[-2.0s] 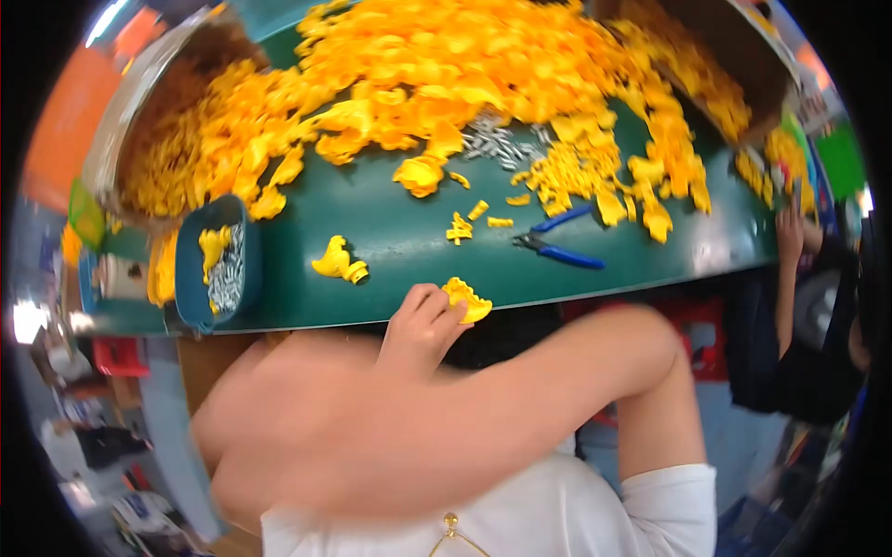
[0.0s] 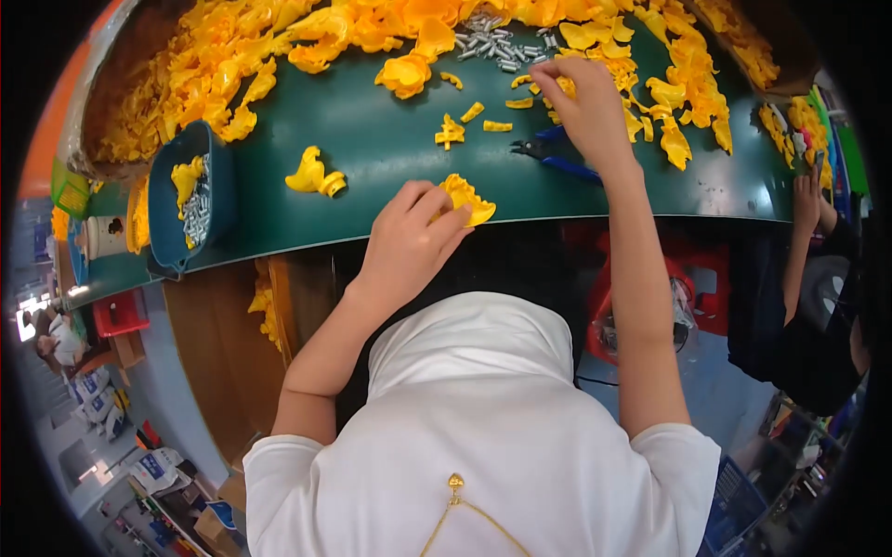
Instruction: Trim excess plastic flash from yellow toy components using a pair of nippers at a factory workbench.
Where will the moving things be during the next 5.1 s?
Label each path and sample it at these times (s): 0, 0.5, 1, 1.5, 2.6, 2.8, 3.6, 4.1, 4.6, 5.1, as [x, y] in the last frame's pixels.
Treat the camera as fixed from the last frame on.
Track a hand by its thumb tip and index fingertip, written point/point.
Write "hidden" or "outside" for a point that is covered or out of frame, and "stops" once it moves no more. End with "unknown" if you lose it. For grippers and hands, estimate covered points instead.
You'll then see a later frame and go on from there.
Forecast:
yellow plastic toy shell half: [467, 202] [459, 198] [467, 201] [466, 208] [469, 209] [469, 204] [429, 226] [423, 219] [439, 178] [446, 197]
small silver metal pin: hidden hidden hidden hidden [482, 190] [480, 182] [462, 214] [470, 192] [476, 173] [481, 196]
left hand: [462, 235]/[466, 216] [457, 241]/[454, 216] [456, 230]/[464, 208] [463, 238]/[464, 219] [458, 238]/[461, 223] [459, 233]/[461, 219] [446, 215]/[448, 193] [441, 211]/[442, 194] [460, 242]/[452, 197] [444, 236]/[457, 200]
right hand: [543, 83]/[545, 75] [502, 54]/[508, 52] [517, 81]/[523, 74] [494, 70]/[514, 69] [483, 177]/[481, 184] [477, 171]/[476, 179] [469, 207]/[461, 204] [460, 205]/[458, 199] [487, 145]/[491, 146] [456, 19]/[463, 11]

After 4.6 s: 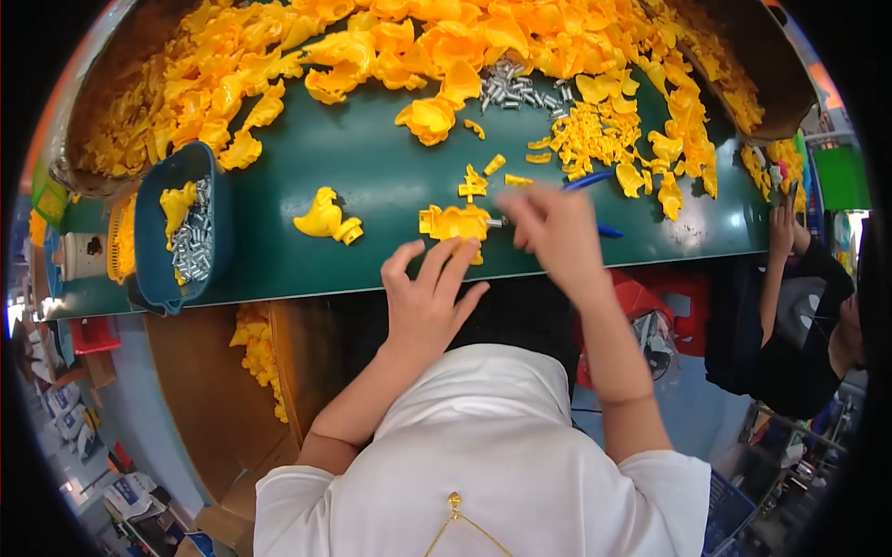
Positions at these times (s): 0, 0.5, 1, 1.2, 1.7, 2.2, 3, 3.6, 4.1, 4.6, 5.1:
yellow plastic toy shell half: [457, 226] [464, 246] [480, 248] [482, 254] [481, 247] [475, 251] [479, 257] [487, 255] [494, 238] [450, 260] [471, 276]
small silver metal pin: [495, 223] [499, 246] [511, 248] [515, 257] [516, 249] hidden hidden [516, 256] [524, 257] [485, 275] [502, 297]
small curved yellow plastic panel: hidden hidden hidden hidden [482, 68] [494, 228] [470, 237] [475, 234] [482, 211] [442, 241] [455, 257]
left hand: [473, 289]/[473, 247] [457, 283]/[478, 250] [474, 271]/[484, 252] [473, 274]/[487, 256] [474, 268]/[488, 250] [470, 270]/[479, 251] [474, 270]/[482, 254] [473, 268]/[482, 255] [503, 334]/[424, 216] [422, 251]/[448, 218] [438, 267]/[467, 233]
right hand: [509, 196]/[510, 196] [485, 61]/[492, 53] [491, 75]/[496, 69] [495, 74]/[499, 65] [488, 63]/[488, 52] [505, 222]/[505, 211] [496, 249]/[486, 220] [508, 243]/[484, 219] [523, 240]/[510, 202] [673, 144]/[698, 145] [664, 151]/[681, 144]

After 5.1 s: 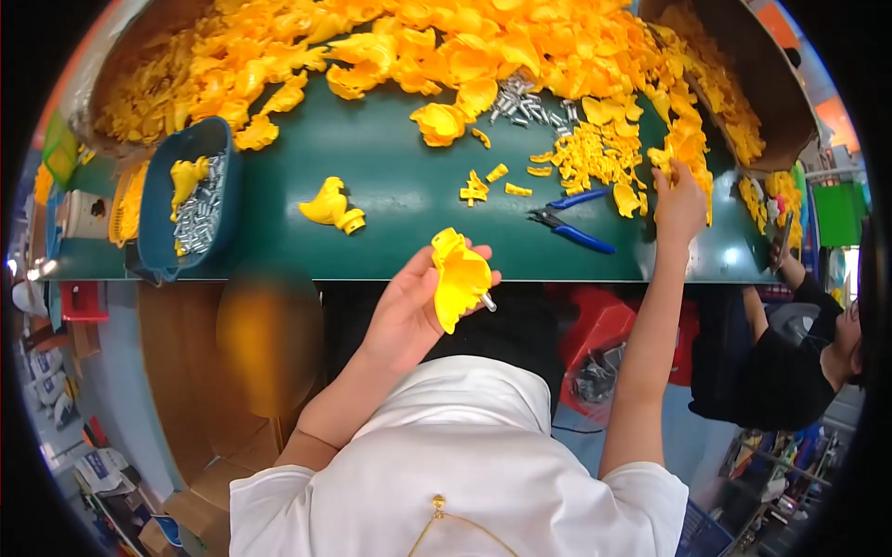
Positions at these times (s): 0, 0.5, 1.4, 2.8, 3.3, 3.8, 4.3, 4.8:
yellow plastic toy shell half: [459, 280] [454, 280] [435, 289] [440, 300] [428, 284] [465, 290] [432, 216] [431, 225]
small silver metal pin: [488, 302] [477, 313] [417, 330] [434, 321] [425, 307] [473, 276] [371, 212] [373, 230]
yellow plastic toy shell half: [662, 162] [519, 252] [514, 253] [469, 296] [450, 284] [489, 296] [446, 237] [444, 240]
left hand: [427, 268]/[459, 238] [419, 261]/[439, 234] [394, 287]/[433, 251] [427, 269]/[441, 289] [421, 256]/[434, 273] [475, 301]/[464, 255] [429, 264]/[409, 185] [452, 285]/[425, 191]
right hand: [658, 172]/[675, 166] [541, 277]/[538, 249] [503, 281]/[523, 228] [444, 330]/[462, 264] [431, 323]/[446, 256] [472, 319]/[490, 248] [447, 274]/[469, 182] [457, 266]/[472, 211]

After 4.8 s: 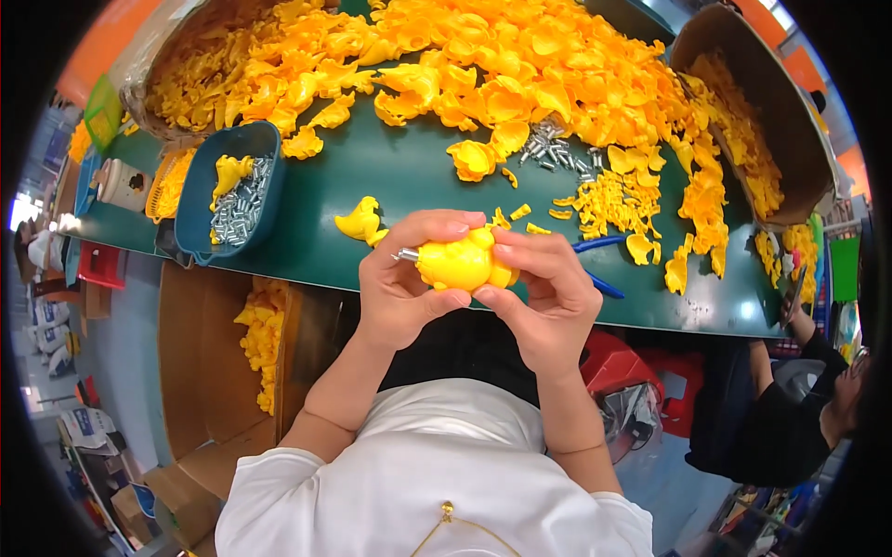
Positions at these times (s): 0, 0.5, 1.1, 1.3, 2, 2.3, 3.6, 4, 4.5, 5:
yellow plastic toy shell half: [457, 258] [437, 251] [429, 235] [443, 248] [449, 246] [452, 246] [464, 247] [458, 268] [429, 260] [355, 303]
small silver metal pin: [406, 255] [430, 232] [468, 219] hidden hidden hidden hidden hidden [470, 254] [377, 319]
yellow plastic toy shell half: [467, 273] [455, 259] [441, 248] [455, 259] [462, 255] [466, 254] hidden hidden [439, 270] [367, 306]
left hand: [468, 313]/[456, 227] [404, 236]/[430, 213] [403, 229]/[433, 206] [422, 239]/[444, 226] [447, 240]/[454, 235] [457, 243]/[456, 233] [472, 245]/[466, 239] [469, 254]/[465, 244] [428, 262]/[433, 237] [299, 280]/[355, 290]
right hand: [476, 298]/[496, 250] [453, 282]/[482, 226] [438, 249]/[455, 216] [454, 250]/[470, 233] [463, 246]/[477, 241] [471, 243]/[481, 239] [480, 245]/[489, 241] [475, 257]/[486, 251] [441, 274]/[455, 243] [370, 334]/[384, 305]

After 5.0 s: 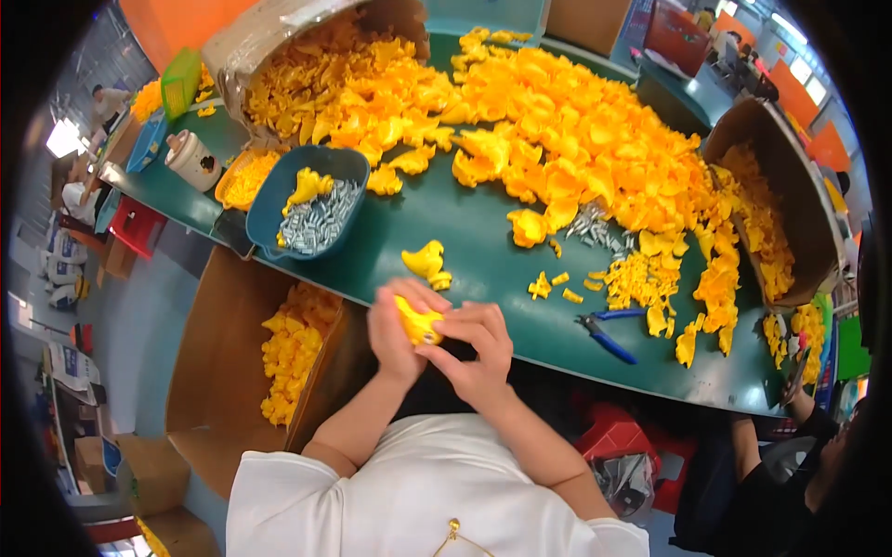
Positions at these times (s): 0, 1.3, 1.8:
yellow plastic toy shell half: [426, 262] [461, 273] [480, 291]
left hand: [371, 290]/[415, 311] [411, 255]/[478, 248] [455, 308]/[480, 260]
right hand: [419, 351]/[440, 327] [547, 283]/[552, 280] [503, 297]/[509, 291]

